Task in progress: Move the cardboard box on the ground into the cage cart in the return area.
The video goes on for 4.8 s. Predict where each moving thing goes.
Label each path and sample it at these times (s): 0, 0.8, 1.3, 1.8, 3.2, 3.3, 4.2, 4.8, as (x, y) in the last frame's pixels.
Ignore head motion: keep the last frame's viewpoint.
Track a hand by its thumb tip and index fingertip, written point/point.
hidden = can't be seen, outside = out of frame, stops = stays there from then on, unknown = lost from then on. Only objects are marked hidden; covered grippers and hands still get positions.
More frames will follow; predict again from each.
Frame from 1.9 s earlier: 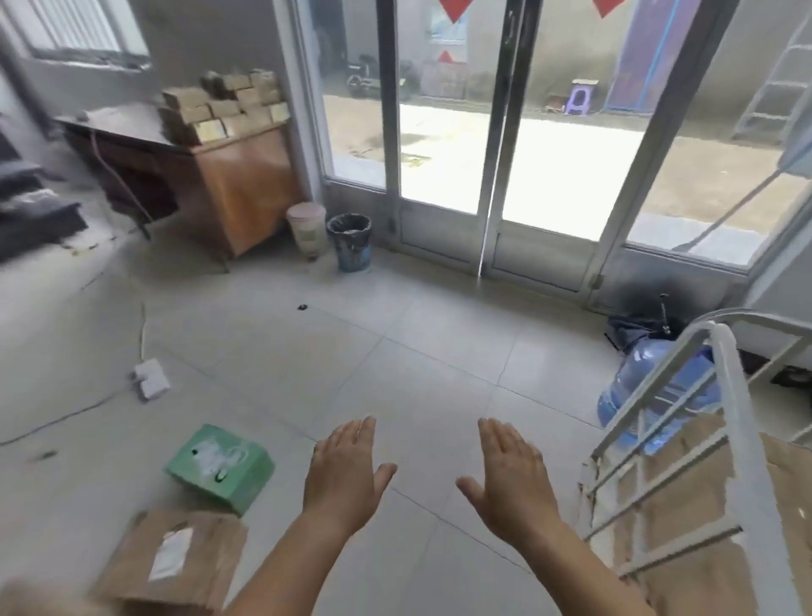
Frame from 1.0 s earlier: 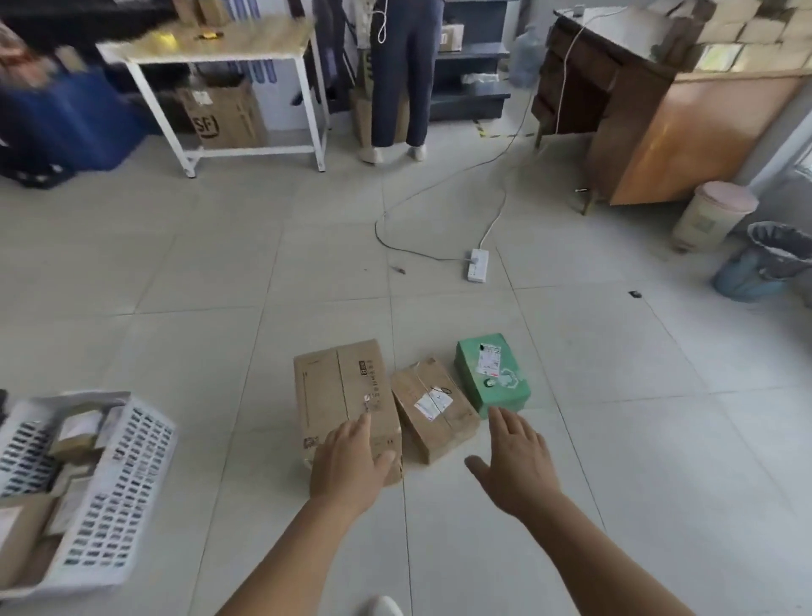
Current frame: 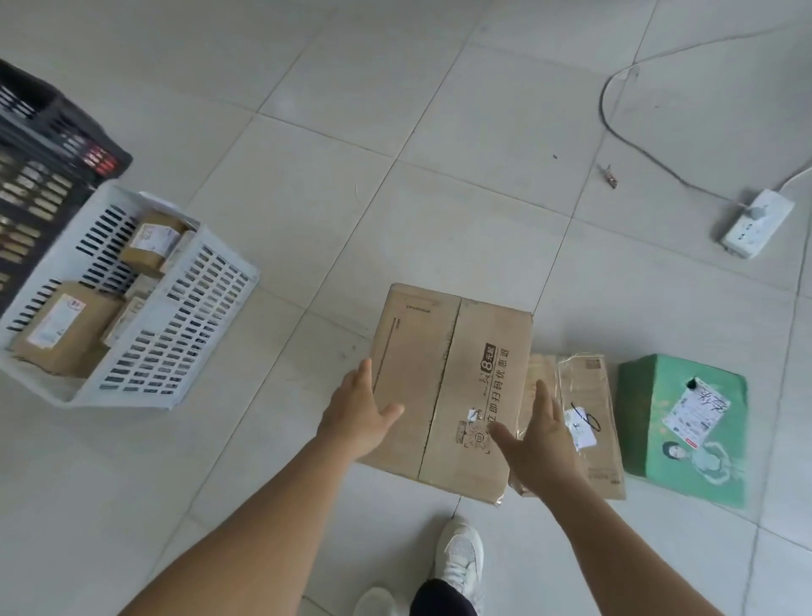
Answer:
large cardboard box with black print: (447, 387) (459, 395) (548, 429) hidden hidden hidden hidden hidden
left hand: (401, 399)/(364, 350) (411, 411)/(373, 345) (468, 450)/(419, 322) unknown
right hand: (488, 424)/(543, 379) (484, 439)/(544, 385) (592, 510)/(727, 460) unknown

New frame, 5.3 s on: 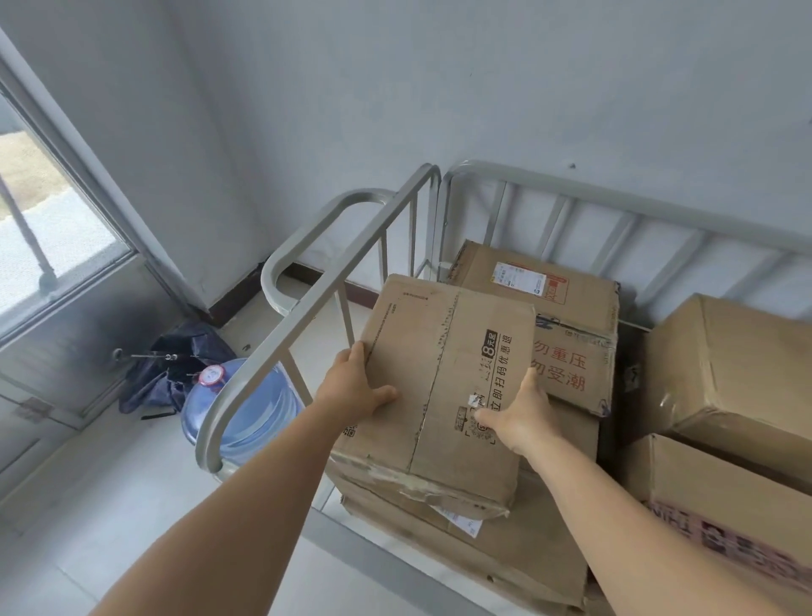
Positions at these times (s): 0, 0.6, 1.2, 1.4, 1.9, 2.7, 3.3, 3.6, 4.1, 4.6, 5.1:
large cardboard box with black print: (435, 387) (425, 403) stops
left hand: (396, 388)/(366, 345) (373, 434)/(320, 388) outside unknown
right hand: (476, 407)/(538, 362) (425, 434)/(451, 348) outside outside unknown

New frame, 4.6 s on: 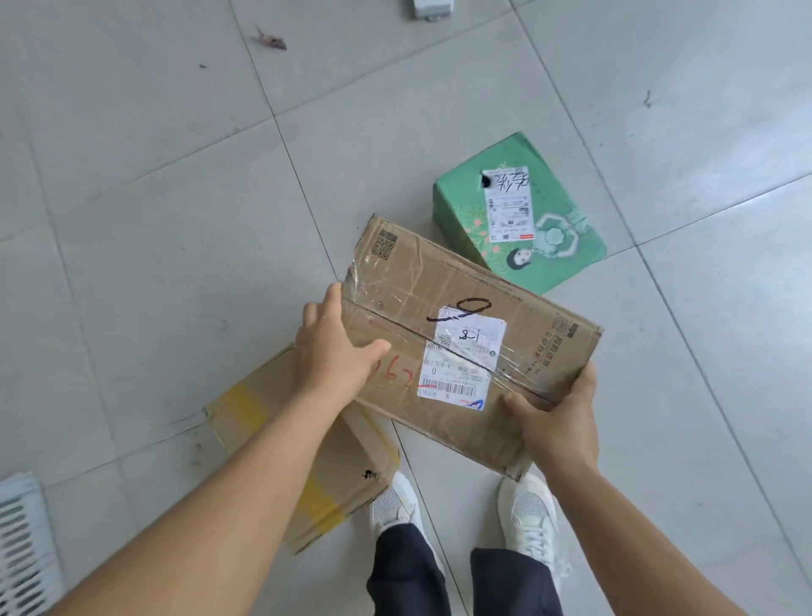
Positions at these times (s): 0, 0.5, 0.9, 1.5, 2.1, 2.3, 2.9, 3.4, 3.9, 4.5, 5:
cardboard box with white label marked 9: (459, 349) (729, 356) hidden hidden hidden hidden hidden hidden hidden hidden hidden
left hand: (384, 339)/(333, 277) (532, 344)/(374, 189) unknown
right hand: (511, 396)/(574, 359) outside unknown

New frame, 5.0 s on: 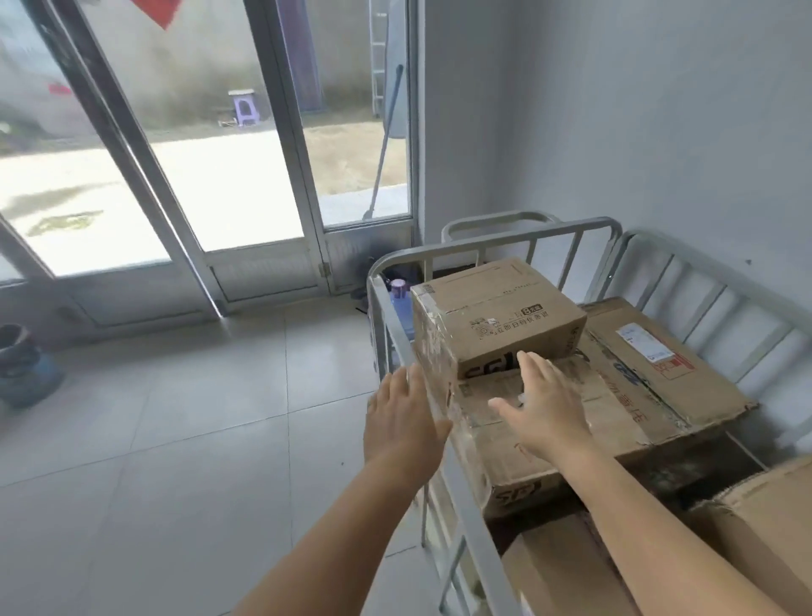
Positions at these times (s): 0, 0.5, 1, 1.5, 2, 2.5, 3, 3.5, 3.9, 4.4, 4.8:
left hand: (449, 408)/(416, 353) outside outside unknown
right hand: (490, 392)/(521, 345) (131, 614)/(184, 499) outside outside outside outside outside outside outside outside unknown

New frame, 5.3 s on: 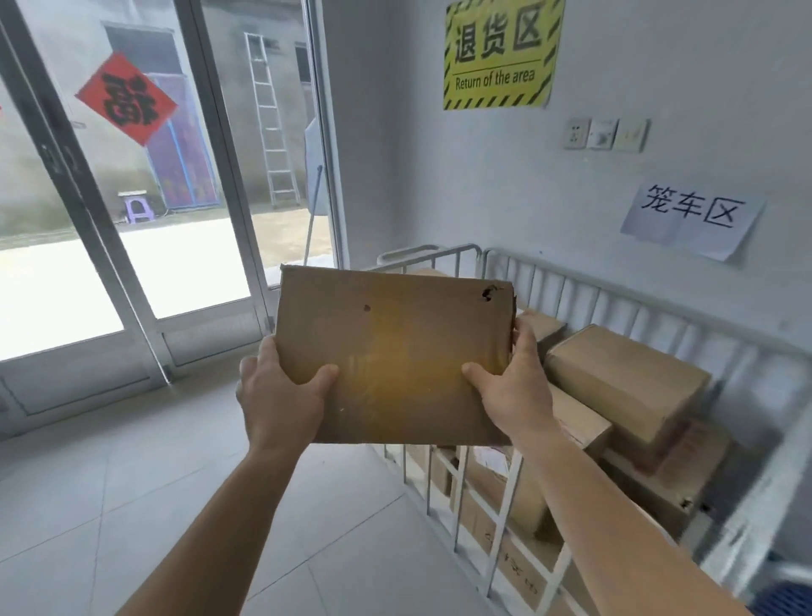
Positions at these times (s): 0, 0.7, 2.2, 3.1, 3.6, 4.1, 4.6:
cardboard box with yellow tape cross: (396, 356) (471, 282) (471, 292) (461, 305) stops
left hand: (328, 363)/(280, 334) (422, 276)/(388, 254) (450, 291)/(425, 285) (418, 291)/(402, 275) (281, 340)/(255, 325) (68, 516)/(4, 522) outside
right hand: (462, 360)/(510, 312) (512, 283)/(545, 265) (496, 276)/(507, 272) (449, 280)/(458, 265) (324, 319)/(329, 300) (136, 457)/(136, 425) outside

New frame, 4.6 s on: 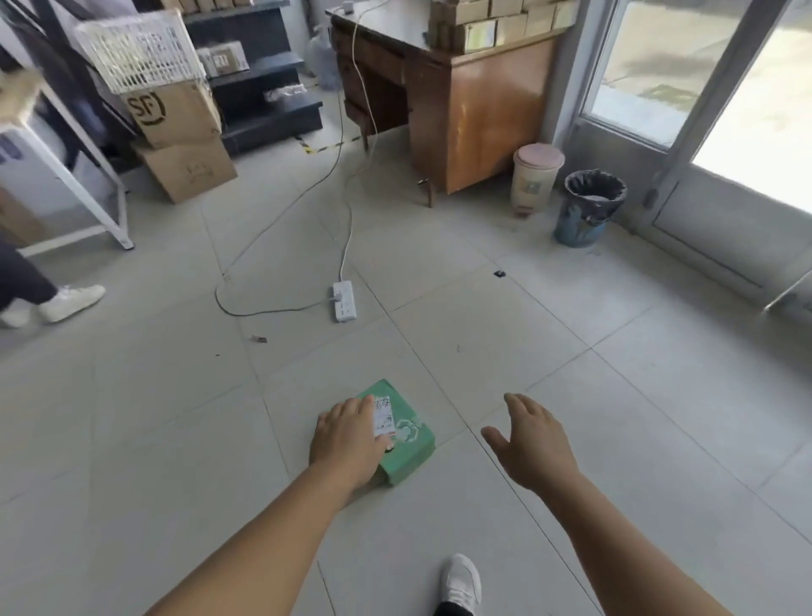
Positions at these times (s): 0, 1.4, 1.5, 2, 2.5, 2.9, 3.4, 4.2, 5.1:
green printed box: (396, 429) (396, 429) (389, 424) (395, 423) (441, 377) (495, 381) outside hidden hidden
left hand: (389, 425)/(369, 387) (360, 406)/(356, 383) (363, 411)/(358, 386) (367, 411)/(367, 388) (403, 357)/(406, 329) (446, 344)/(458, 315) (583, 469)/(639, 402) unknown
right hand: (484, 419)/(509, 386) (396, 441)/(424, 439) (396, 448)/(425, 449) (399, 446)/(433, 446) (451, 414)/(490, 410) (499, 428)/(575, 451) outside unknown

